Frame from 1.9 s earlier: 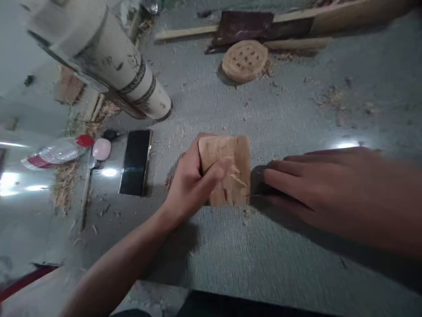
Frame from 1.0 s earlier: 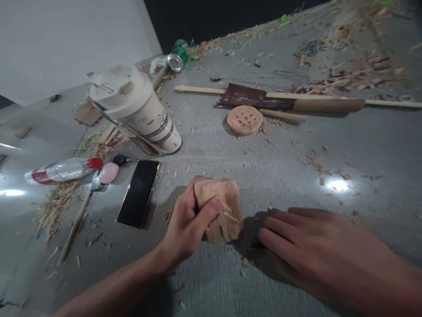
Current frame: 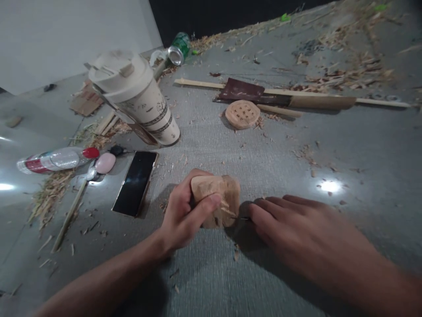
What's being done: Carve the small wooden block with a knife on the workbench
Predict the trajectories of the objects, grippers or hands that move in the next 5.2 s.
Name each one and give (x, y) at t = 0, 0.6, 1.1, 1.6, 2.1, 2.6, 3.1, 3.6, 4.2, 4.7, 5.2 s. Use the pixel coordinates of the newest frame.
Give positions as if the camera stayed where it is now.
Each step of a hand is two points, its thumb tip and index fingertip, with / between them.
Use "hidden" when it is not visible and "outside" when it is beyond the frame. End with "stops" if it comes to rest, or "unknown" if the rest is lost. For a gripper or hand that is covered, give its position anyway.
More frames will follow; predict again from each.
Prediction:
small wooden block: (217, 201) (215, 200) (215, 192) (212, 193) (215, 193) (222, 199) (216, 192) stops
black and yellow utility knife: (247, 213) (237, 213) (238, 204) (235, 201) (237, 200) (240, 207) (239, 197) (241, 197) (241, 196) (238, 200) (242, 195)
left hand: (220, 192)/(216, 191) (219, 187)/(217, 184) (219, 188)/(213, 181) (214, 185)/(210, 178) (218, 187)/(214, 181) (226, 202)/(221, 189) (217, 184)/(213, 179) stops
right hand: (268, 223)/(264, 235) (254, 218)/(254, 227) (249, 208)/(248, 214) (243, 207)/(246, 210) (244, 208)/(248, 211) (249, 214)/(251, 217) (248, 205)/(251, 206) (243, 206)/(251, 204) (248, 204)/(253, 205) (244, 207)/(253, 208) (247, 203)/(252, 204)

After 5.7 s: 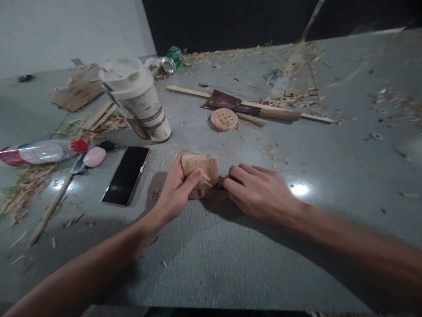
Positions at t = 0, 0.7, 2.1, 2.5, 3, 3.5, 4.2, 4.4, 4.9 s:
small wooden block: (200, 175) (202, 176) (202, 174) (201, 174) (202, 174) (203, 177) (203, 180) (204, 181) (200, 185)
black and yellow utility knife: (223, 183) (249, 186) (225, 183) (223, 183) (222, 182) (224, 183) (248, 187) (249, 188) (230, 191)
left hand: (203, 167)/(199, 168) (204, 168)/(200, 167) (203, 165)/(201, 165) (200, 163)/(199, 164) (203, 164)/(201, 165) (205, 167)/(203, 165) (204, 166)/(204, 168) (204, 169)/(204, 169) (214, 188)/(204, 175)
right hand: (227, 187)/(232, 192) (224, 194)/(227, 197) (225, 188)/(231, 194) (224, 187)/(232, 194) (222, 186)/(228, 191) (224, 190)/(229, 195) (219, 202)/(230, 199) (221, 205)/(231, 201) (224, 204)/(235, 201)

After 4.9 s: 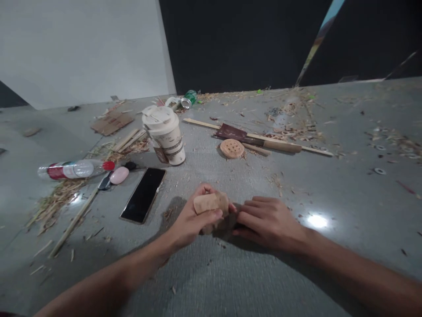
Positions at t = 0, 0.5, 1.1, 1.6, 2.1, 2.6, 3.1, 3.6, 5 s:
small wooden block: (212, 209) (205, 198) (209, 205) (208, 205) (206, 203) (208, 208) (205, 203) (203, 204) (200, 200)
black and yellow utility knife: (239, 216) (252, 186) (239, 206) (229, 213) (229, 211) (228, 216) (233, 208) (236, 210) (233, 197)
left hand: (225, 212)/(215, 199) (227, 212)/(216, 187) (228, 221)/(211, 191) (232, 216)/(211, 195) (227, 210)/(211, 189) (230, 218)/(210, 200) (231, 210)/(208, 201) (227, 214)/(206, 197) (206, 200)/(206, 199)
right hand: (233, 229)/(243, 227) (233, 187)/(243, 194) (232, 214)/(219, 199) (228, 219)/(217, 205) (227, 214)/(221, 203) (233, 217)/(217, 206) (232, 210)/(221, 198) (235, 212)/(227, 206) (226, 200)/(218, 190)

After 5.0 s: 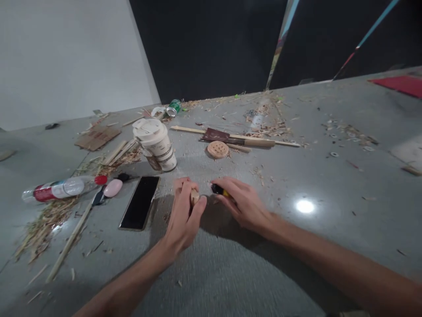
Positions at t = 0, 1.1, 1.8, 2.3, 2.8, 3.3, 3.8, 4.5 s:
small wooden block: (194, 198) (203, 206) (200, 206) (199, 202) stops
black and yellow utility knife: (222, 191) (218, 210) (219, 209) (218, 205) (222, 201) (218, 205) (218, 203) (220, 200)
left hand: (199, 197)/(200, 196) (227, 212)/(206, 202) (224, 210)/(202, 200) (222, 204)/(203, 198) (219, 203)/(201, 198) (221, 207)/(202, 198) (218, 203)/(203, 197) (207, 204)/(200, 196)
right hand: (217, 194)/(209, 187) (221, 212)/(211, 207) (221, 209)/(210, 201) (221, 206)/(213, 199) (221, 204)/(215, 196) (221, 208)/(212, 201) (220, 206)/(212, 197) (221, 205)/(214, 198)

